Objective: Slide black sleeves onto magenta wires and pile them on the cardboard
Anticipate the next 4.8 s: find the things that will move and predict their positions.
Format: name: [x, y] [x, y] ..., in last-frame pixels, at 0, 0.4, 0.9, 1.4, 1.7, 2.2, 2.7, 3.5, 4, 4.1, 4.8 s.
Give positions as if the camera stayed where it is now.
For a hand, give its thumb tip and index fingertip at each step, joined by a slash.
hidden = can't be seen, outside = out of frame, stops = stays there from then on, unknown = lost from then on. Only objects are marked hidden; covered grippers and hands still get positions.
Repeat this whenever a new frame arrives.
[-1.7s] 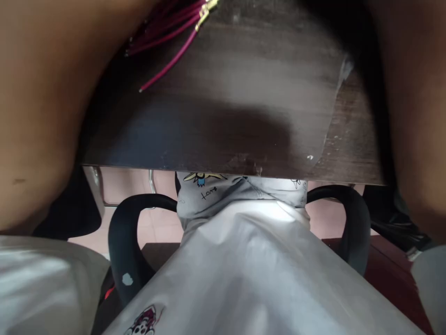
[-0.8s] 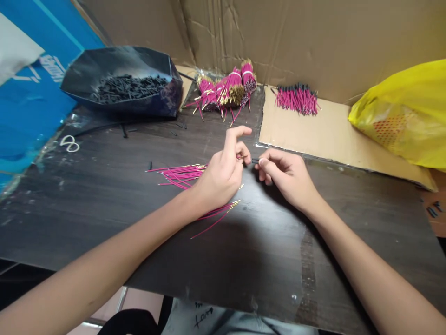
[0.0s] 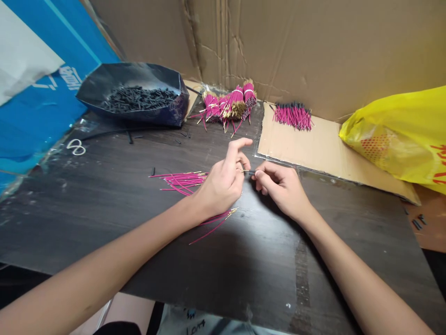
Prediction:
small bunch of magenta wires: [245, 172] [245, 172] [246, 173] [246, 174] [246, 174] [246, 173] hidden hidden hidden hidden [254, 164]
small bunch of black sleeves: [252, 173] [251, 173] [251, 174] [252, 174] [252, 174] [253, 174] [254, 175] [255, 170] [255, 171] [255, 170] [260, 162]
left hand: [241, 171]/[250, 143] [241, 171]/[252, 145] [241, 172]/[255, 149] [242, 173]/[258, 150] [243, 174]/[261, 153] [242, 175]/[260, 153] [244, 179]/[269, 156] [244, 178]/[272, 159] [244, 178]/[270, 159] [243, 178]/[271, 159] [245, 175]/[268, 158]

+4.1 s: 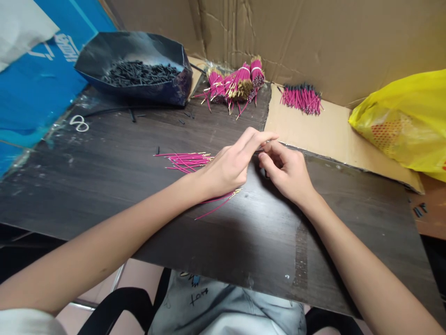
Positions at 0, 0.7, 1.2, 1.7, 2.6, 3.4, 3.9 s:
small bunch of black sleeves: [259, 152] [264, 143] stops
left hand: [246, 159]/[275, 139] [248, 156]/[272, 139] [253, 142]/[248, 153] [254, 143]/[252, 148] [246, 142]/[251, 146] stops
right hand: [262, 156]/[263, 163] [261, 152]/[262, 163] [266, 144]/[266, 156] [264, 146]/[262, 156] [264, 145]/[264, 149] [265, 147]/[267, 147] [266, 147]/[268, 151]

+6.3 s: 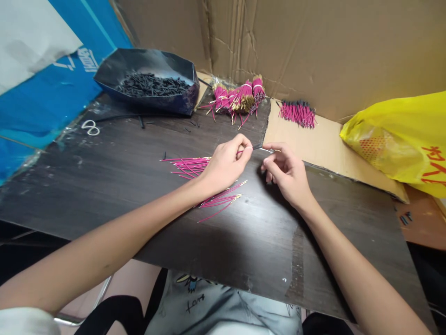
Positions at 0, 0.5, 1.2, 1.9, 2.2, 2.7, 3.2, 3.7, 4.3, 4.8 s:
small bunch of magenta wires: [241, 153] [241, 154] [247, 159] [270, 153] [271, 152] [310, 114] hidden hidden hidden hidden
small bunch of black sleeves: [256, 148] [257, 149] [263, 154] [286, 146] [280, 139] [313, 103] hidden hidden hidden hidden
left hand: [251, 149]/[250, 155] [251, 152]/[249, 158] [259, 158]/[256, 164] [266, 158]/[265, 169] [266, 164]/[267, 174] [262, 168]/[265, 172] [253, 165]/[256, 164] [234, 135]/[240, 136] [221, 137]/[225, 143] [196, 132]/[199, 139]
right hand: [264, 161]/[262, 150] [263, 163]/[260, 151] [265, 155]/[265, 161] [270, 153]/[270, 157] [265, 156]/[268, 162] [306, 116]/[311, 122] [262, 135]/[266, 146] unknown

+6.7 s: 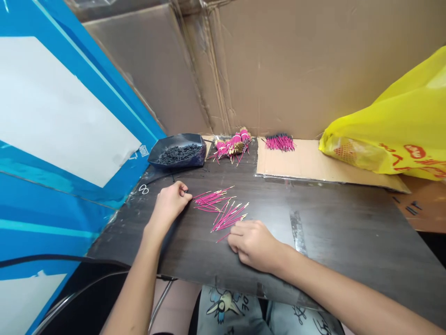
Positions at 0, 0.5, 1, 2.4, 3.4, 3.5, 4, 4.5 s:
left hand: [189, 195]/[188, 192] [272, 185]/[274, 178] [270, 188]/[269, 180] [229, 209]/[224, 211] [249, 197]/[248, 198] [259, 197]/[258, 199] [273, 199]/[269, 203] [274, 194]/[275, 197]
right hand: [241, 244]/[238, 250] [265, 189]/[259, 188] [260, 184]/[257, 187] [295, 202]/[294, 203] [268, 199]/[263, 198] [267, 197]/[264, 196] [270, 192]/[272, 191] [272, 193]/[275, 192]

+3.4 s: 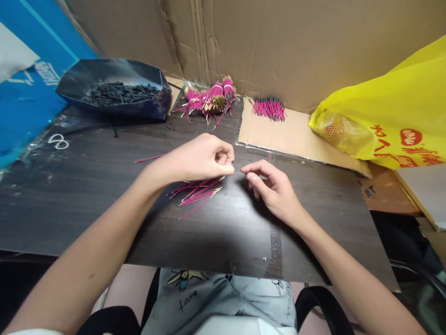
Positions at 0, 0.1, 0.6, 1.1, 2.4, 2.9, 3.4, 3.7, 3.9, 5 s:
left hand: [225, 170]/[223, 172] [237, 172]/[235, 174] [253, 176]/[247, 180] [256, 170]/[255, 174] [254, 173]/[250, 176] [218, 189]/[209, 182] [216, 179]/[212, 180] [231, 184]/[229, 185] [232, 183]/[231, 185] [237, 178]/[235, 179]
right hand: [247, 175]/[242, 173] [248, 173]/[244, 171] [252, 167]/[253, 167] [254, 168]/[256, 168] [252, 169]/[254, 171] [253, 169]/[256, 172] [251, 172]/[253, 175] [249, 171]/[253, 174] [249, 171]/[254, 174] [252, 168]/[255, 171]

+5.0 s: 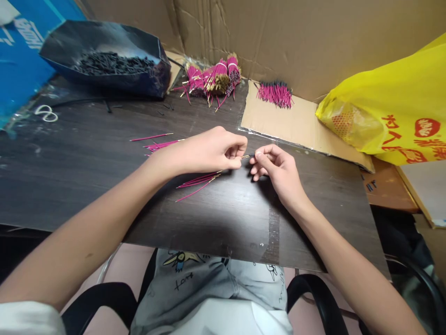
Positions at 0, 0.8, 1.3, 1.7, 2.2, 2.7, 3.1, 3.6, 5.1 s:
black sleeve: [252, 155] [253, 154] [254, 154] [256, 152] [257, 151] [257, 150] [256, 153] [262, 152] hidden
magenta wire with gold tip: [243, 158] [248, 153] [249, 153] [250, 152] [250, 151] [250, 150] [249, 153] [256, 154] hidden
left hand: [236, 163]/[234, 164] [247, 154]/[245, 159] [250, 152]/[248, 156] [251, 151]/[255, 153] [251, 151]/[258, 152] [251, 151]/[257, 150] [250, 153]/[258, 152] [252, 157]/[254, 162] [207, 108]/[215, 113]
right hand: [253, 152]/[256, 157] [255, 151]/[257, 156] [254, 152]/[257, 156] [257, 152]/[259, 155] [261, 153]/[259, 153] [262, 150]/[257, 152] [259, 153]/[258, 154] [261, 148]/[264, 152] [280, 93]/[287, 98]

